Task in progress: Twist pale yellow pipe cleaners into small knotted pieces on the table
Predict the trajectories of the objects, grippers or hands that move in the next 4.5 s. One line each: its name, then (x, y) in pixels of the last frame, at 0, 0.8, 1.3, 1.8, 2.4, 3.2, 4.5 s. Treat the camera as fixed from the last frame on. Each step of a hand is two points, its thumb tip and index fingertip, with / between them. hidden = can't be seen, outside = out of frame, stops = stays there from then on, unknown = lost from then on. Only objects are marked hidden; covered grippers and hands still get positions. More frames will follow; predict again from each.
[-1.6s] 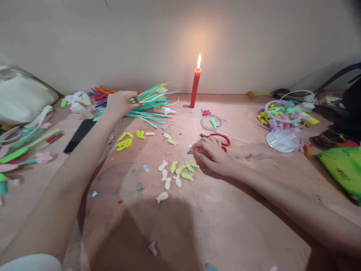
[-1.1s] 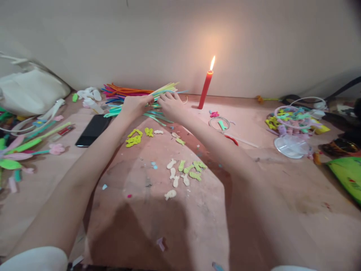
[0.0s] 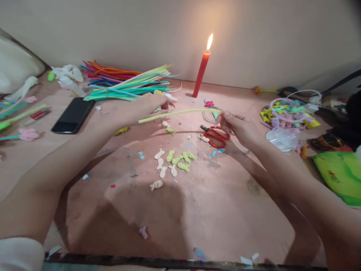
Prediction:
pale yellow pipe cleaner: (180, 111) (214, 100) (213, 116) (201, 148) (204, 127) (179, 132) (183, 139)
left hand: (167, 110)/(171, 109) (162, 107)/(167, 108) (171, 109)/(166, 136) (182, 131)/(183, 134) (179, 147)/(188, 144) (179, 121)/(187, 124) (174, 106)/(181, 112)
right hand: (221, 107)/(218, 125) (190, 141)/(183, 126) (222, 98)/(208, 112) (190, 118)/(186, 132) (213, 102)/(206, 111) (184, 138)/(182, 145) (164, 104)/(171, 125)

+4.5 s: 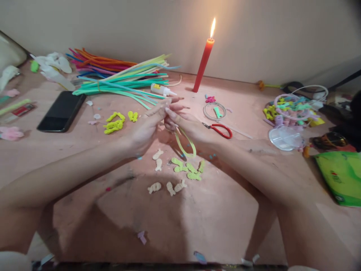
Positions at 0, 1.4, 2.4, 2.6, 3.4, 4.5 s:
pale yellow pipe cleaner: (183, 139) (160, 113) (165, 117) (167, 118) (167, 122) (169, 101)
red-handled scissors: (218, 129) (215, 131) (186, 147) (189, 145) (192, 150) (194, 141)
left hand: (173, 103)/(180, 109) (146, 72)/(155, 88) (149, 88)/(159, 93) (148, 88)/(157, 95) (161, 93)/(164, 102) (143, 75)/(150, 88)
right hand: (161, 101)/(170, 123) (209, 137)/(210, 117) (180, 163)/(171, 136) (180, 159)/(172, 130) (178, 160)/(175, 139) (187, 144)/(186, 135)

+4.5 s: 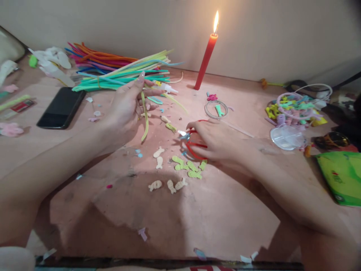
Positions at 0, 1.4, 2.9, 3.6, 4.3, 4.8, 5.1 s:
pale yellow pipe cleaner: (171, 99) (184, 107) (174, 126) (172, 127) (173, 131) (172, 132) (176, 128)
short pale yellow pipe cleaner length: (146, 119) (155, 134) (155, 136) hidden hidden hidden (158, 160)
red-handled scissors: (195, 139) (212, 130) stops
left hand: (144, 71)/(152, 85) (160, 96)/(168, 99) (177, 116)/(171, 122) (179, 123)/(174, 125) (179, 126)/(171, 129) (182, 130)/(172, 132) (160, 97)/(173, 119)
right hand: (188, 142)/(187, 133) (179, 119)/(168, 105) (180, 122)/(181, 122) (174, 132)/(178, 138) (172, 136)/(176, 132) (170, 136)/(170, 145) (180, 132)/(181, 143)

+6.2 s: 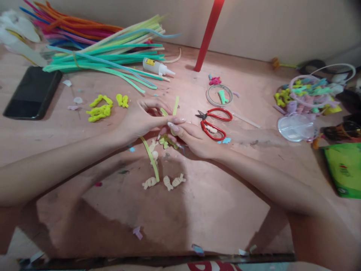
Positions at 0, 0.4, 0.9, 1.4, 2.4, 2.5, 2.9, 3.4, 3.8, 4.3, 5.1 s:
pale yellow pipe cleaner: (173, 117) (173, 121) (173, 118) (173, 117) (178, 116) (178, 117) (178, 119) (178, 118) (181, 113) (183, 111) (182, 117)
left hand: (187, 120)/(169, 119) (190, 126)/(173, 125) (188, 115)/(175, 122) (187, 119)/(172, 116) (175, 116)/(175, 117) (175, 120)/(173, 121) (174, 124)/(178, 124) (184, 119)/(181, 132) (179, 116)/(171, 110) (183, 120)/(182, 123) (188, 130)/(171, 130)
right hand: (168, 124)/(169, 140) (163, 129)/(169, 143) (166, 121)/(169, 131) (166, 125)/(172, 138) (172, 116)/(168, 128) (173, 114)/(169, 128) (173, 117)/(175, 134) (173, 123)/(171, 136) (176, 115)/(165, 121) (178, 112)/(165, 117) (175, 115)/(179, 112)

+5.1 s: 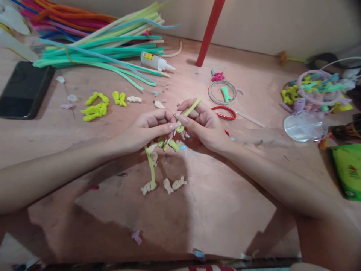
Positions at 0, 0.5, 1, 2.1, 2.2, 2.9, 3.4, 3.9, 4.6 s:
pale yellow pipe cleaner: (183, 117) (183, 113) (182, 116) (182, 122) (182, 123) (183, 126) (180, 122) stops
left hand: (190, 131)/(171, 130) (188, 128)/(176, 127) (187, 131)/(175, 124) (183, 138)/(173, 136) (182, 140)/(173, 136) (183, 140)/(174, 139) (174, 135)/(169, 141) (176, 131)/(173, 131) (172, 132)/(166, 135)
right hand: (176, 116)/(180, 111) (171, 113)/(182, 108) (175, 110)/(184, 114) (173, 131)/(180, 135) (176, 133)/(181, 138) (175, 137)/(180, 136) (174, 134)/(180, 138) (171, 125)/(182, 132) (168, 114)/(184, 132)

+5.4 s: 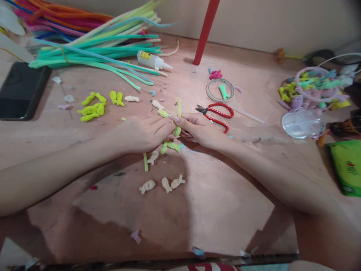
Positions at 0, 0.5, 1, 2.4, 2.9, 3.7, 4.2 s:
pale yellow pipe cleaner: (178, 122) (178, 123) (177, 120) (169, 120) (174, 121) (173, 128) (171, 126)
left hand: (174, 137)/(169, 136) (169, 134)/(169, 131) (169, 125)/(166, 132) (169, 113)/(162, 120) (169, 125)/(160, 132) (172, 126)/(160, 136) (177, 133)/(168, 134)
right hand: (168, 114)/(179, 132) (167, 114)/(178, 132) (173, 109)/(180, 130) (167, 114)/(173, 126) (166, 110)/(178, 129) (164, 123)/(178, 138) (163, 119)/(176, 134)

